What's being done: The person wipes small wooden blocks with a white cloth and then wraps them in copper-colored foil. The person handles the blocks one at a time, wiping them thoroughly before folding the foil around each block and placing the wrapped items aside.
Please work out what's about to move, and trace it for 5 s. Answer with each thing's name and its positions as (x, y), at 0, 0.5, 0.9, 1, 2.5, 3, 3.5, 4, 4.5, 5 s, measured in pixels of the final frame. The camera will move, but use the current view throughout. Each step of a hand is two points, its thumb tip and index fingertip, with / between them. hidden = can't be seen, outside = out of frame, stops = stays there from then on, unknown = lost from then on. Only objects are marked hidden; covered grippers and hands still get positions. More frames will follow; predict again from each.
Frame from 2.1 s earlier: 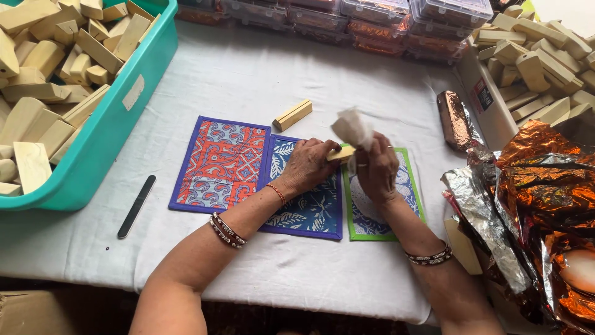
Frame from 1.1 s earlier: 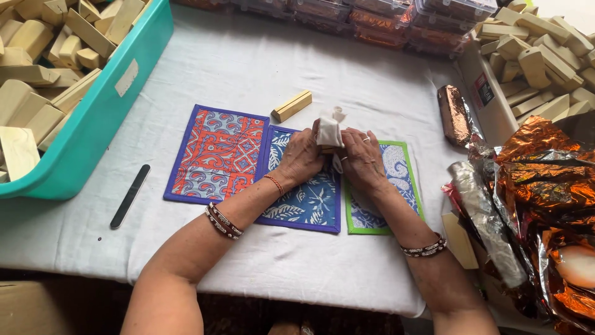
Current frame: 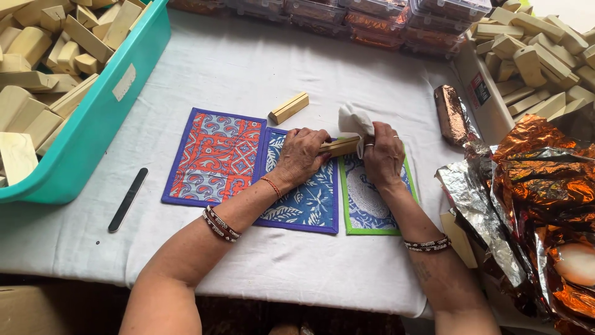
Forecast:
white cloth: (354, 122) (340, 129) (323, 135) (320, 141) (362, 129) (336, 120) (354, 135) (324, 146) (355, 130) (338, 138)
small wooden block: (338, 146) (335, 148) hidden hidden hidden hidden (385, 128) stops
small wooden block: (288, 108) (288, 108) (288, 108) (288, 108) (288, 108) (306, 119) (322, 130) (350, 130) (329, 142) (333, 152)
left hand: (329, 156)/(326, 141) (328, 161)/(320, 143) (328, 153)/(328, 141) (327, 153)/(328, 142) (348, 141)/(353, 121) (383, 161)/(372, 156) (317, 141)/(309, 127) (328, 159)/(324, 139) (334, 148)/(330, 137) (328, 162)/(325, 143)
right hand: (368, 138)/(369, 131) (358, 145)/(355, 129) (344, 143)/(348, 126) (336, 150)/(338, 130) (380, 143)/(381, 124) (357, 140)/(364, 124) (374, 142)/(370, 128) (331, 150)/(328, 129) (367, 134)/(380, 114) (350, 147)/(347, 135)

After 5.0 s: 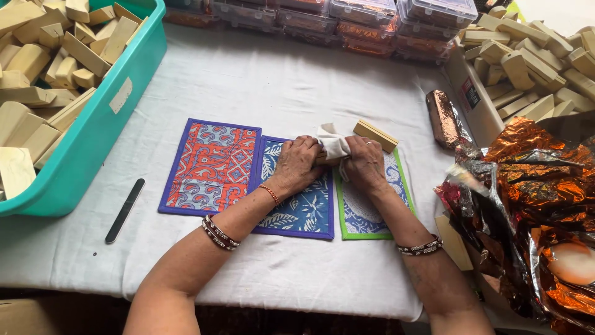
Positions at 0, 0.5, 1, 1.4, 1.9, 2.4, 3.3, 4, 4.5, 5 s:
white cloth: (332, 144) (310, 148) (349, 133) (316, 141) (333, 138) (349, 137) (326, 153) (323, 149) (376, 120) (366, 123)
small wooden block: (376, 136) (376, 136) (376, 136) (376, 136) (376, 136) (376, 136) (376, 136) (376, 136) (365, 128) hidden
small wooden block: (327, 158) (347, 140) (327, 144) (322, 143) (316, 143) (324, 143) (320, 160) (323, 149) (326, 142) (304, 124)
left hand: (324, 168)/(320, 149) (321, 156)/(317, 142) (321, 155)/(315, 143) (320, 167)/(321, 153) (317, 152)/(314, 137) (323, 148)/(316, 135) (324, 168)/(323, 120) (320, 155)/(319, 147) (307, 136)/(306, 134) (303, 135)/(298, 122)
right hand: (345, 153)/(341, 141) (336, 153)/(331, 128) (360, 146)/(356, 130) (321, 162)/(321, 140) (347, 154)/(345, 126) (368, 155)/(350, 135) (337, 156)/(329, 143) (333, 156)/(327, 138) (382, 133)/(388, 118) (368, 140)/(375, 118)

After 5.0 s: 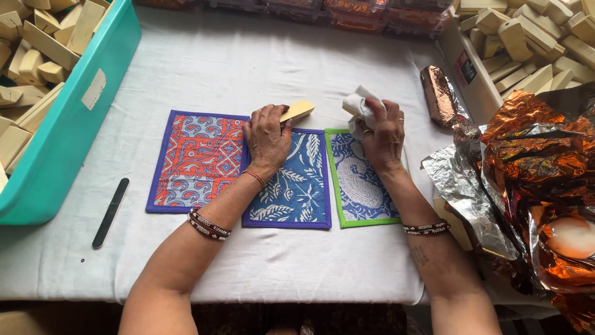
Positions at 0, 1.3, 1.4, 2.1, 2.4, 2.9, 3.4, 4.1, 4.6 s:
white cloth: (360, 108) (338, 125) (346, 123) (335, 128) (336, 125) (333, 128) (338, 124) (349, 124) (340, 127)
left hand: (295, 123)/(289, 109) (319, 156)/(311, 140) (320, 156)/(312, 141) (322, 155)/(312, 138) (321, 151)/(309, 138) (318, 144)/(310, 135) (313, 151)/(310, 134) (318, 149)/(310, 137) (316, 154)/(309, 140)
right hand: (362, 125)/(368, 102) (346, 137)/(343, 123) (347, 131)/(352, 122) (345, 136)/(341, 120) (343, 134)/(343, 119) (342, 141)/(336, 123) (347, 137)/(343, 118) (348, 130)/(354, 117) (344, 137)/(344, 123)

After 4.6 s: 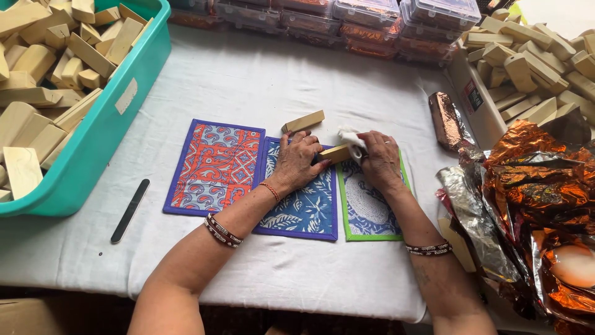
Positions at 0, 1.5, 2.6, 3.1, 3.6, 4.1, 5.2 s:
white cloth: (351, 141) (331, 151) (338, 151) (364, 134) (382, 129) (357, 138) (396, 135)
small wooden block: (336, 154) hidden (324, 160) (350, 127) (368, 115) (337, 146) (340, 143)
small wooden block: (304, 121) (304, 121) (304, 121) (309, 123) (340, 155) stops
left hand: (328, 165)/(321, 152) (321, 159)/(320, 147) (312, 138)/(306, 113) (301, 140)/(296, 113) (315, 155)/(334, 126) (326, 169)/(336, 130) (331, 158)/(332, 128)
right hand: (355, 151)/(356, 137) (341, 165)/(337, 142) (338, 168)/(343, 139) (357, 148)/(369, 130) (373, 131)/(389, 120) (362, 146)/(360, 134) (345, 149)/(347, 136)

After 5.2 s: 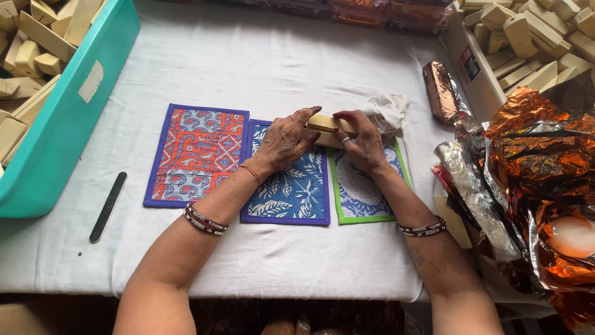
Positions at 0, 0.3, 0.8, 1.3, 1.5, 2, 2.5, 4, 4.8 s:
white cloth: (387, 113) (387, 113) (387, 113) (387, 113) (387, 113) (387, 113) (387, 113) (336, 99) (398, 98)
small wooden block: (329, 124) (333, 121) (328, 120) (325, 129) (318, 132) (322, 138) (319, 134) (319, 128) (325, 128)
left hand: (320, 140)/(320, 108) (317, 144)/(316, 101) (317, 147)/(317, 121) (311, 148)/(323, 113) (313, 148)/(323, 116) (315, 154)/(329, 115) (321, 151)/(324, 113) (315, 146)/(303, 92) (319, 146)/(311, 98)
right hand: (334, 130)/(336, 117) (339, 127)/(341, 115) (343, 120)/(341, 115) (334, 126)/(335, 123) (327, 133)/(324, 127) (321, 150)/(325, 125) (322, 147)/(325, 121) (340, 123)/(339, 107) (354, 116)/(364, 96)

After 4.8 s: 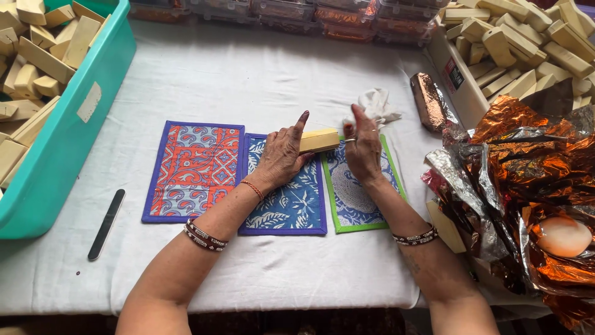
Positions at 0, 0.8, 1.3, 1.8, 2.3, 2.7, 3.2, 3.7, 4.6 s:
white cloth: (377, 108) (377, 108) (377, 108) (393, 116) (304, 126) (351, 111) (322, 121) (295, 128) (356, 123)
small wooden block: (318, 139) (311, 136) (322, 137) (318, 134) (317, 135) (315, 136) (310, 139) (296, 143) (300, 130)
small wooden block: (319, 146) (311, 143) (322, 145) (318, 142) (318, 143) (317, 144) (311, 147) (296, 149) (301, 137)
left hand: (312, 157)/(303, 110) (309, 153)/(305, 120) (312, 156)/(307, 131) (304, 153)/(304, 120) (306, 142)/(282, 99) (311, 158)/(289, 100) (309, 156)/(287, 97) (300, 147)/(286, 97) (298, 137)/(287, 110)
right hand: (345, 126)/(354, 107) (325, 153)/(317, 125) (352, 120)/(363, 103) (386, 116)/(388, 111) (297, 136)/(299, 125) (342, 111)/(344, 106) (329, 119)/(330, 119) (301, 133)/(301, 122) (314, 138)/(311, 122)

